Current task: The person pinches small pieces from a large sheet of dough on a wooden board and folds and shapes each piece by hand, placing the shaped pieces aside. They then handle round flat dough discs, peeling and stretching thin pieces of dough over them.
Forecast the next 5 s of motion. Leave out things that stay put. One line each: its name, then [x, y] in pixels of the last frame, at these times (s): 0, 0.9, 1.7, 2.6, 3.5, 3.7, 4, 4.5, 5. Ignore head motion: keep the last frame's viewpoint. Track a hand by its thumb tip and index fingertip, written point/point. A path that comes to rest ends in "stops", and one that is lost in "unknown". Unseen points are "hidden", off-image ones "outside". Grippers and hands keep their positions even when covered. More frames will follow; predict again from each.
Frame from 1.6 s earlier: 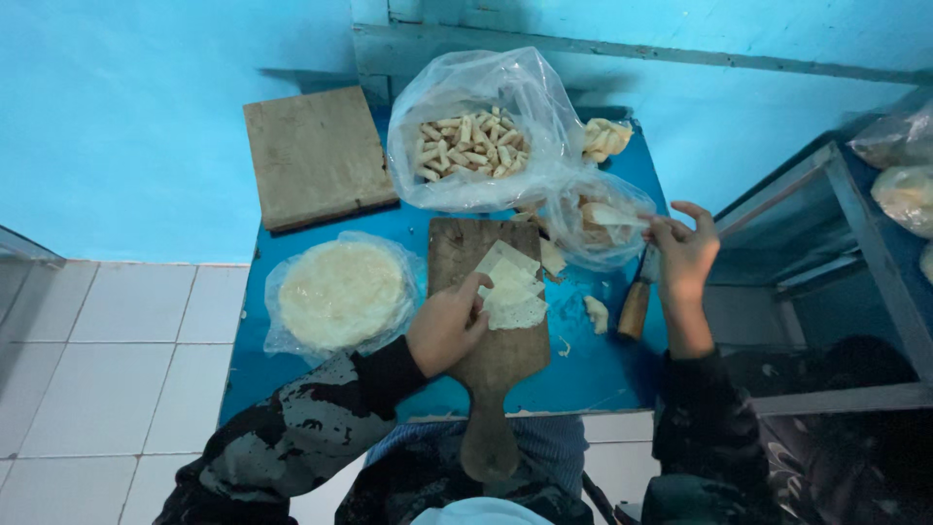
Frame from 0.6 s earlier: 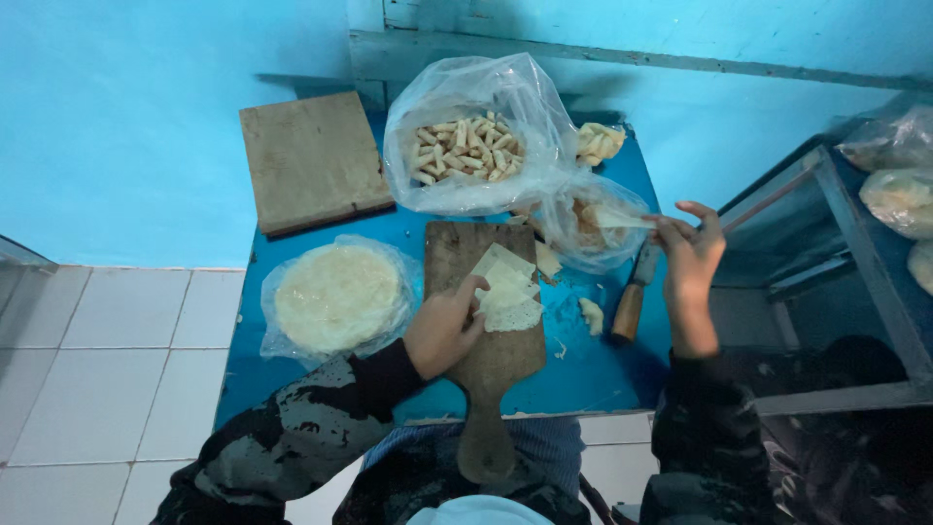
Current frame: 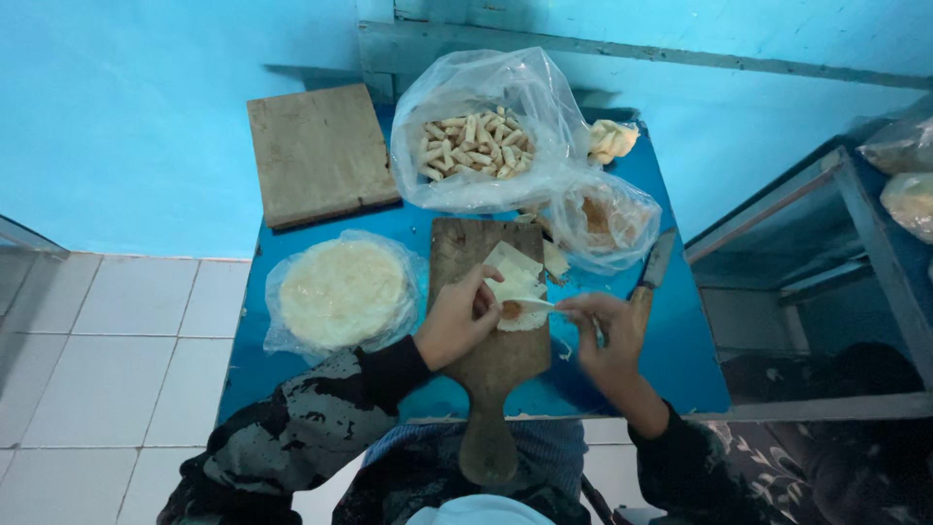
small white plastic spatula: [534, 303] [621, 219] [605, 223] stops
thin dough wrapper piece: [519, 311] [523, 313] [521, 315] [515, 316] [510, 307] [510, 305] [509, 302] [507, 298] [505, 294]
left hand: [499, 308]/[498, 281] [507, 315]/[514, 289] [512, 318]/[514, 301] [509, 337]/[520, 290] [502, 308]/[510, 280] [503, 322]/[510, 288] [503, 309]/[504, 303] [496, 298]/[500, 291] [492, 301]/[495, 294]
right hand: [576, 311]/[585, 301] [646, 222]/[665, 196] [530, 318]/[541, 305] [528, 322]/[533, 305] [524, 325]/[527, 307] [522, 317]/[524, 296] [523, 309]/[524, 292] [518, 303]/[519, 290] [519, 300]/[518, 285]

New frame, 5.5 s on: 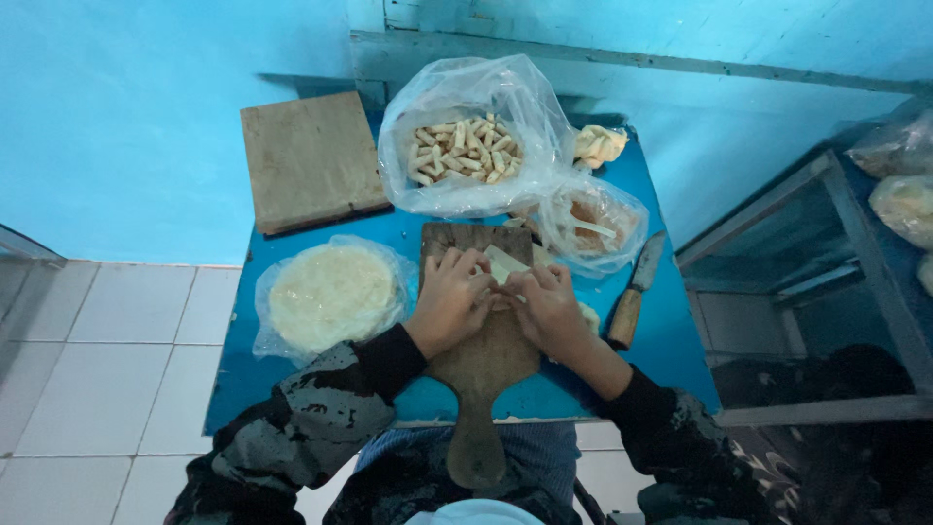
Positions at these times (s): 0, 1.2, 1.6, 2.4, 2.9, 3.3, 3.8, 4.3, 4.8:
thin dough wrapper piece: [499, 292] [507, 258] [562, 239] hidden hidden hidden hidden hidden hidden
left hand: [491, 301]/[490, 292] [494, 289]/[488, 237] [481, 278]/[474, 255] [486, 283]/[484, 273] [483, 294]/[474, 269] [477, 291]/[474, 270] stops
right hand: [514, 301]/[511, 291] [520, 269]/[540, 228] [572, 245]/[587, 219] [519, 303]/[522, 269] [565, 249]/[573, 230] [597, 232]/[606, 210] [598, 202]/[612, 182] [593, 198]/[606, 169] [619, 193]/[634, 171]

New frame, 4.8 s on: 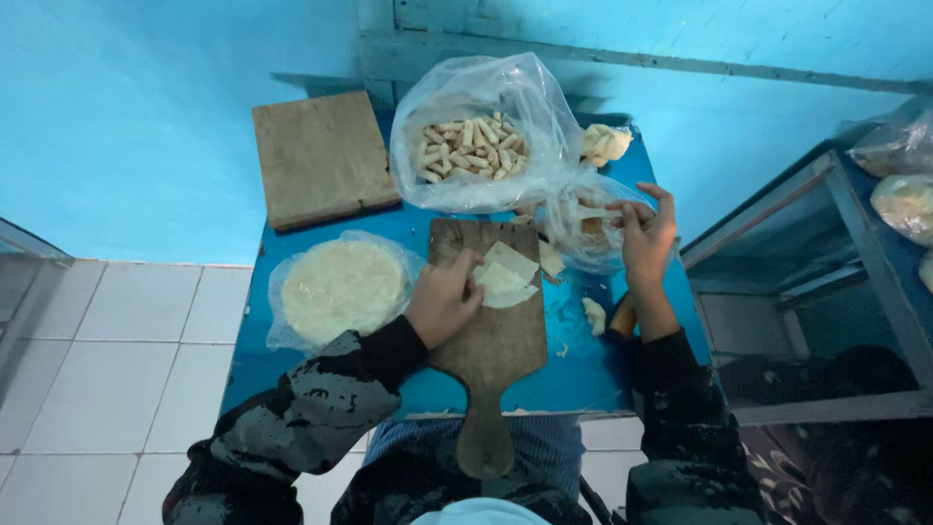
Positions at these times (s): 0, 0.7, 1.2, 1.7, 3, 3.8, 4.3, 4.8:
small white plastic spatula: [599, 213] [599, 213] [594, 220] [607, 214] [521, 272] [600, 226] stops
left hand: [480, 290]/[480, 265] [480, 292]/[479, 264] [476, 292]/[479, 263] [477, 293]/[478, 263] [476, 286]/[472, 263] [483, 290]/[486, 268] [494, 302]/[491, 287] [495, 305]/[497, 298]
right hand: [624, 192]/[638, 170] [620, 189]/[644, 161] [607, 194]/[627, 170] [639, 187]/[662, 172] [558, 276]/[576, 239] [644, 235]/[677, 211] [592, 242]/[611, 226] [533, 291]/[535, 259]

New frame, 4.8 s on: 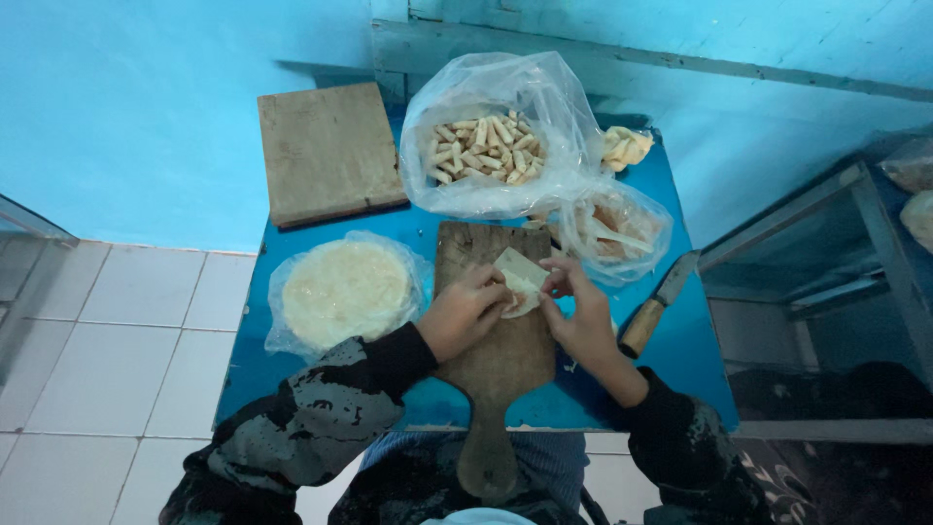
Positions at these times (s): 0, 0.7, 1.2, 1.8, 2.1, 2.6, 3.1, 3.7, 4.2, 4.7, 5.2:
thin dough wrapper piece: [520, 293] [518, 292] [516, 287] [512, 284] [511, 287] [510, 278] [508, 279] [508, 278] [502, 272] [501, 259] [506, 266]
left hand: [502, 310]/[504, 302] [506, 310]/[506, 302] [506, 314]/[507, 304] [496, 310]/[507, 296] [496, 300]/[500, 296] [502, 302]/[498, 294] [489, 293]/[495, 289] [497, 295]/[496, 284] [490, 285]/[489, 276] [490, 284]/[492, 237] [498, 279]/[489, 231]
right hand: [541, 296]/[545, 264] [528, 317]/[534, 288] [527, 310]/[529, 275] [522, 300]/[526, 262] [522, 301]/[522, 285] [522, 300]/[514, 263] [519, 291]/[513, 266] [513, 291]/[516, 278] [511, 292]/[505, 278] [510, 268]/[522, 223] [514, 276]/[531, 217]

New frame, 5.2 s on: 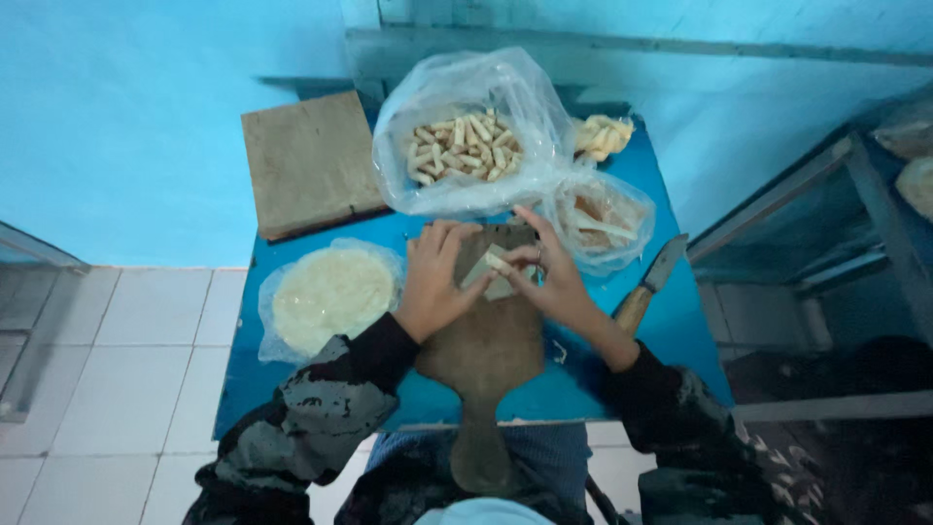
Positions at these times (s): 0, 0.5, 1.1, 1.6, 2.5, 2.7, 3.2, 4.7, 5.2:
small white plastic spatula: [604, 227] [599, 223] [595, 219] [600, 210] [627, 203] [605, 211] [523, 260] [594, 219] [594, 219]
left hand: [490, 276]/[477, 229] [468, 259]/[459, 237] [485, 297]/[470, 273] [484, 295]/[471, 267] [478, 284]/[472, 275] [486, 283]/[480, 260] [481, 270]/[478, 252] [498, 283]/[500, 276] [498, 282]/[503, 256]
right hand: [506, 272]/[519, 213] [545, 174]/[566, 120] [603, 226]/[610, 196] [592, 207]/[604, 172] [655, 186]/[683, 159] [641, 205]/[661, 173] [554, 260]/[562, 220] [537, 270]/[536, 244] [514, 286]/[516, 253]

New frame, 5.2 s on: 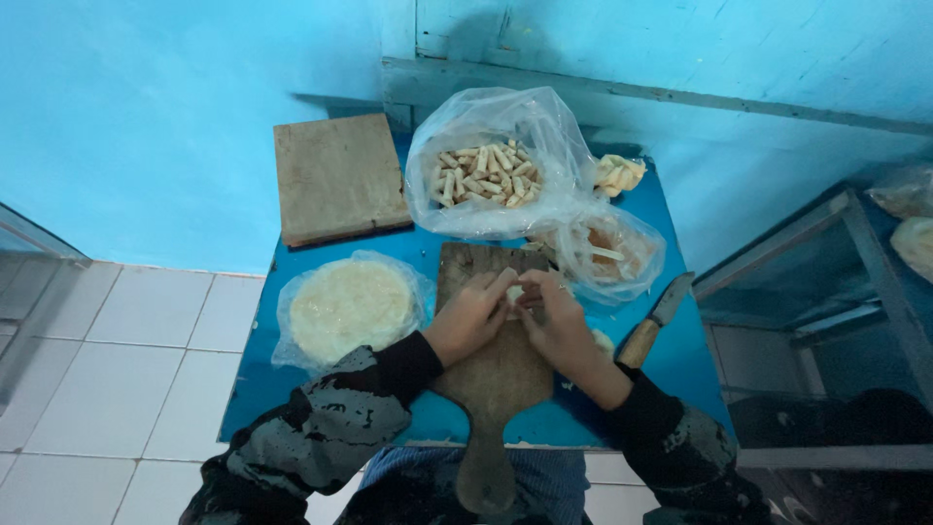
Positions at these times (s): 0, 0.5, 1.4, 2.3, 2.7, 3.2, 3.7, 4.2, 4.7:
thin dough wrapper piece: [515, 295] [513, 290] [512, 288] [511, 285] [512, 283] [510, 281] [511, 279] [508, 273] [497, 264]
left hand: [505, 306]/[511, 281] [508, 319]/[506, 305] [502, 298]/[505, 291] [500, 306]/[505, 287] [500, 294]/[506, 288] [499, 285]/[504, 287] [499, 288]/[504, 279] [493, 288]/[507, 272] [491, 271]/[491, 260]
right hand: [520, 311]/[525, 279] [526, 309]/[523, 275] [522, 298]/[520, 254] [522, 304]/[519, 270] [517, 292]/[520, 254] [523, 293]/[515, 268] [519, 286]/[514, 260] [520, 290]/[516, 253] [506, 268]/[493, 231]

